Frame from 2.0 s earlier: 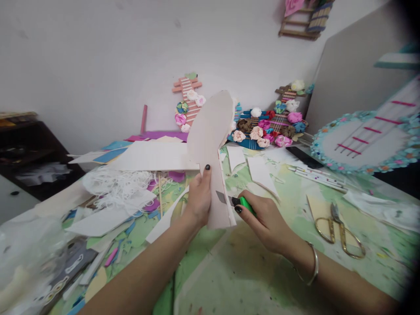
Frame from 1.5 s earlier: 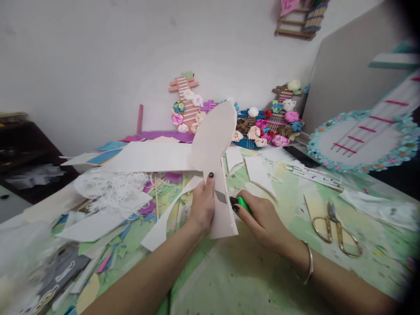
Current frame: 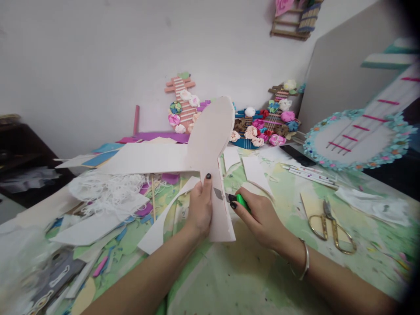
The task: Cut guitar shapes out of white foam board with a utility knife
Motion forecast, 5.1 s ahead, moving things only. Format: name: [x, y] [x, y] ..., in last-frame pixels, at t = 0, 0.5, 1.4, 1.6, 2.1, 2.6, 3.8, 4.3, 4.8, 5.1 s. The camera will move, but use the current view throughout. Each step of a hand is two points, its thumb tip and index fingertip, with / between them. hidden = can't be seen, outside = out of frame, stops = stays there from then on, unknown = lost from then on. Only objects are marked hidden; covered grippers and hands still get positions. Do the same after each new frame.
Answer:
white guitar-shaped foam board: [211, 159] [214, 160] [191, 142] [194, 152] [212, 162] [211, 174] [191, 162] [204, 169] [207, 173] [208, 174]
green utility knife: [240, 201] [242, 203] [252, 187] [252, 188] [249, 202] [249, 202] [249, 191] [236, 211] [239, 206] [240, 205]
left hand: [215, 175]/[220, 187] [221, 180]/[220, 189] [196, 165]/[205, 177] [199, 169]/[205, 175] [214, 177]/[213, 176] [215, 176]/[218, 181] [198, 169]/[198, 170] [210, 175]/[213, 176] [211, 175]/[217, 176] [212, 177]/[218, 177]
right hand: [233, 203]/[240, 209] [232, 204]/[239, 210] [244, 188]/[252, 198] [245, 188]/[253, 199] [232, 208]/[238, 211] [234, 205]/[235, 209] [237, 197]/[240, 192] [232, 213]/[235, 218] [233, 208]/[238, 214] [234, 207]/[240, 213]

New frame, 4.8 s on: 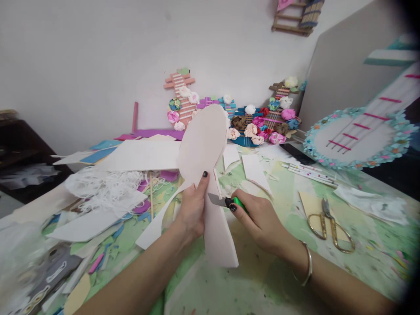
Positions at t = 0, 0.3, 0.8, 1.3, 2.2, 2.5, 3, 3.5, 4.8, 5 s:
white guitar-shaped foam board: [205, 170] [206, 171] [207, 173] [210, 173] [215, 176] [216, 177] [218, 178] [222, 182] stops
green utility knife: [237, 204] [238, 203] [239, 203] [240, 201] [242, 198] [241, 198] [243, 195] [243, 195] [246, 190] [247, 189]
left hand: [209, 172]/[215, 173] [211, 174]/[216, 174] [213, 175]/[217, 175] [216, 177]/[221, 182] [220, 180]/[222, 189] [221, 181]/[225, 190] [220, 180]/[227, 186] [227, 187]/[232, 189] [226, 186]/[230, 191] [223, 183]/[228, 191]
right hand: [231, 206]/[237, 211] [232, 204]/[238, 211] [233, 205]/[237, 211] [235, 203]/[239, 209] [236, 202]/[240, 208] [236, 201]/[239, 207] [238, 197]/[242, 204] [237, 199]/[242, 206] [241, 193]/[245, 200] [242, 192]/[246, 199]

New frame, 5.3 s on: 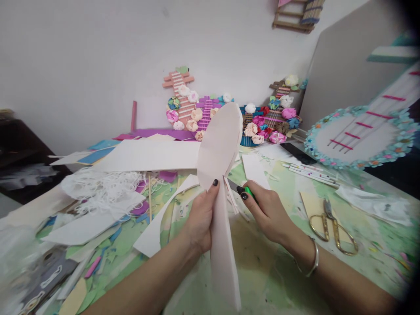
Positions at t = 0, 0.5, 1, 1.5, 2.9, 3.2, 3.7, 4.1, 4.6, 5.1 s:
white guitar-shaped foam board: [219, 182] [213, 177] [228, 184] [230, 183] [210, 166] [185, 161] [186, 148] [187, 151] [189, 152] [190, 153]
green utility knife: [247, 192] [262, 193] [255, 195] [255, 195] [259, 199] [259, 199] [254, 200] [255, 201] [240, 207] [237, 200]
left hand: [220, 183]/[228, 189] [216, 180]/[217, 181] [230, 187]/[233, 187] [231, 187]/[235, 189] [210, 178]/[212, 179] [191, 172]/[191, 175] [197, 172]/[198, 168] [185, 166]/[211, 163] [176, 165]/[209, 172] [190, 170]/[197, 180]
right hand: [241, 195]/[246, 202] [256, 190]/[251, 195] [251, 189]/[252, 204] [252, 190]/[257, 206] [254, 187]/[252, 202] [239, 204]/[238, 201] [237, 207]/[236, 205] [237, 204]/[236, 201] [235, 218]/[227, 213] [236, 207]/[225, 191]

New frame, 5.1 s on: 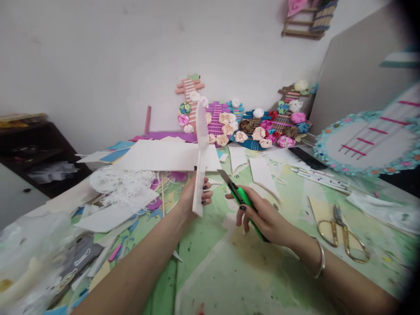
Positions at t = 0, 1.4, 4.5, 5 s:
green utility knife: [244, 199] [236, 223] [241, 223] [241, 222]
right hand: [243, 206]/[234, 191] [233, 234]/[231, 223] [228, 230]/[241, 225] [229, 229]/[242, 226]

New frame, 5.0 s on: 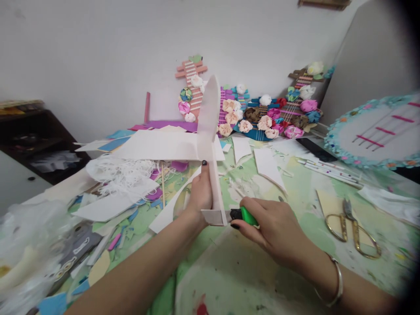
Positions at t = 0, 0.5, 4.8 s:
white guitar-shaped foam board: [206, 143] [209, 144] [221, 156]
green utility knife: [247, 215] [248, 211] [251, 202]
right hand: [233, 222]/[247, 219] [236, 218]/[250, 216] [242, 205]/[251, 208]

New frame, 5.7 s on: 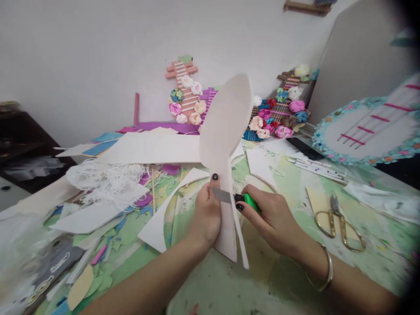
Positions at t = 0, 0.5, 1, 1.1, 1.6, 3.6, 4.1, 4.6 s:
white guitar-shaped foam board: [223, 157] [224, 161] [230, 165] [230, 167] [230, 167] hidden [235, 172] [233, 181]
green utility knife: [247, 201] [253, 194] [253, 196] [253, 194] [257, 189] [260, 181] [260, 188] [262, 190]
left hand: [225, 184]/[226, 192] [217, 176]/[227, 192] [223, 185]/[233, 192] stops
right hand: [238, 203]/[248, 209] [244, 196]/[253, 202] [243, 198]/[250, 203] [244, 197]/[251, 203] [248, 191]/[255, 197] [252, 182]/[260, 190] [249, 186]/[259, 190] [248, 187]/[258, 191]

